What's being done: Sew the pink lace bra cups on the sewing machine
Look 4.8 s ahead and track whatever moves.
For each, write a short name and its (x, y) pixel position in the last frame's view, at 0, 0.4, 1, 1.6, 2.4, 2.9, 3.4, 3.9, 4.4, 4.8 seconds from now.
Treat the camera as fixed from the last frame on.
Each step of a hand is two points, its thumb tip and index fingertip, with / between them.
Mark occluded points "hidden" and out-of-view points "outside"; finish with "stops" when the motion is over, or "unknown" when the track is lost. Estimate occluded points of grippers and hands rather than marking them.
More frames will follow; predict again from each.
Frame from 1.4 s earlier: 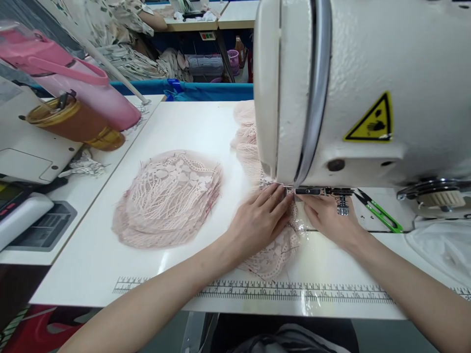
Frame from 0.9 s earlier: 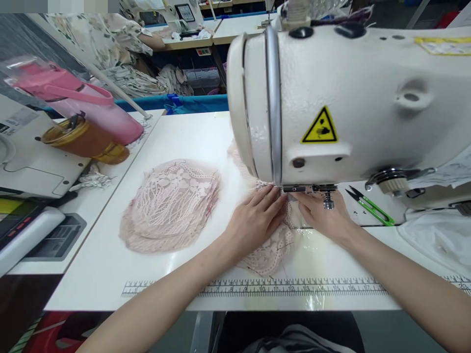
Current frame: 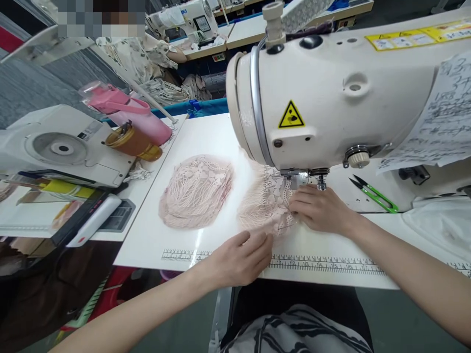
pink lace bra cup: (266, 204) (269, 196) (272, 192) (266, 189) (266, 188) (268, 185) (267, 183) (262, 182) stops
left hand: (266, 252)/(270, 251) (262, 224)/(264, 215) (275, 206)/(278, 214) (279, 206)/(284, 204) (280, 208)/(286, 195) (283, 208)/(288, 196) (280, 205)/(287, 193) (269, 199)/(282, 191) (269, 198)/(280, 189) (277, 200)/(282, 187)
right hand: (298, 205)/(295, 212) (300, 206)/(291, 208) (302, 208)/(294, 211) (293, 208)/(290, 211) (292, 204)/(287, 210) (298, 199)/(291, 203) (296, 200)/(287, 202) (290, 201)/(281, 205) (290, 199)/(281, 201) (295, 194)/(286, 193)

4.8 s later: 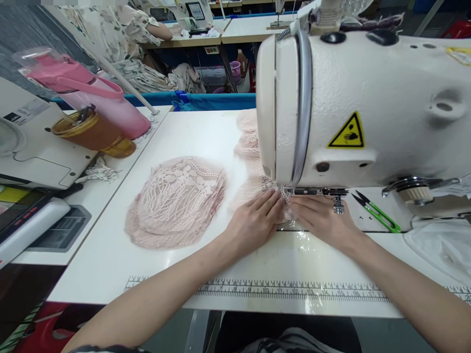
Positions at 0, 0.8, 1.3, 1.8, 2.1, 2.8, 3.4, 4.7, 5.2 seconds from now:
left hand: (280, 216)/(285, 201) (284, 216)/(289, 202) (281, 213)/(285, 209) (275, 212)/(278, 200) (276, 213)/(277, 221) (278, 216)/(286, 215) (276, 216)/(291, 203) (278, 215)/(285, 198) (283, 214)/(288, 199)
right hand: (300, 209)/(289, 208) (304, 201)/(293, 201) (301, 207)/(290, 209) (293, 216)/(289, 220) (293, 219)/(286, 213) (298, 215)/(288, 216) (292, 217)/(284, 222) (296, 212)/(290, 217) (301, 207)/(297, 206)

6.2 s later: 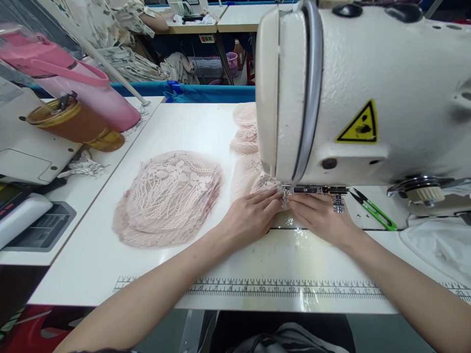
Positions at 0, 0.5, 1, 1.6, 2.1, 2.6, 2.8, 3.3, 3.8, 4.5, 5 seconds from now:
left hand: (275, 210)/(280, 205) (273, 207)/(279, 206) (277, 213)/(287, 202) (274, 211)/(285, 199) (278, 210)/(285, 198) (280, 211)/(286, 197) (281, 211)/(286, 196) (275, 212)/(288, 202) (267, 206)/(282, 200) (271, 209)/(281, 196) (278, 209)/(282, 194)
right hand: (298, 203)/(292, 205) (289, 208)/(286, 210) (291, 212)/(282, 216) (292, 210)/(282, 217) (293, 208)/(286, 214) (299, 202)/(295, 203) (300, 200)/(297, 205) (295, 207)/(292, 203) (289, 215)/(284, 205) (291, 211)/(286, 198) (291, 210)/(287, 194)

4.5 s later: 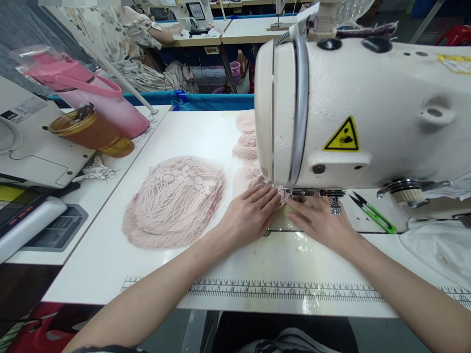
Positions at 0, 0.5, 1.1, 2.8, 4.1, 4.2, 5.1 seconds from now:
pink lace bra cup: (175, 200) (175, 200) (175, 200) (271, 233) (265, 229) stops
left hand: (271, 212)/(282, 199) (278, 211)/(283, 198) (278, 208)/(280, 191) (272, 234)/(270, 230) (292, 218)/(295, 202) (290, 216)/(292, 200) (289, 214)/(290, 199)
right hand: (291, 213)/(287, 201) (291, 213)/(287, 198) (297, 203)/(296, 196) (303, 200)/(299, 196) (306, 208)/(291, 205) (306, 207)/(291, 203) (306, 207)/(289, 200)

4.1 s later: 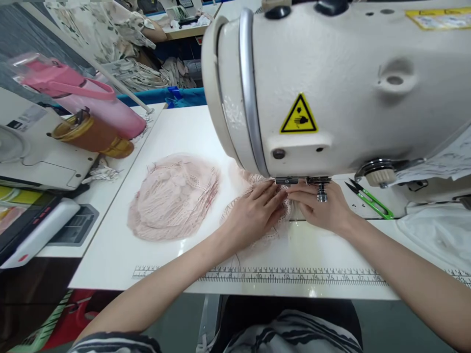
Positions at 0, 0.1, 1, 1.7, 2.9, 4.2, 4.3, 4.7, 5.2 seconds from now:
pink lace bra cup: (258, 220) (257, 218) (255, 219) (260, 214) (261, 194) (254, 180) (254, 181) (252, 177) (251, 177)
left hand: (284, 209)/(287, 193) (283, 207)/(285, 190) (282, 204)/(283, 190) (280, 226)/(281, 202) (269, 204)/(271, 210) (264, 205)/(278, 192) (265, 205)/(278, 192) (273, 207)/(278, 190) (279, 206)/(278, 189)
right hand: (299, 198)/(285, 195) (299, 197)/(285, 194) (299, 197)/(282, 191) (301, 197)/(286, 195) (291, 205)/(288, 214) (284, 207)/(275, 211) (284, 207)/(275, 210) (286, 202)/(278, 207) (290, 197)/(284, 200)

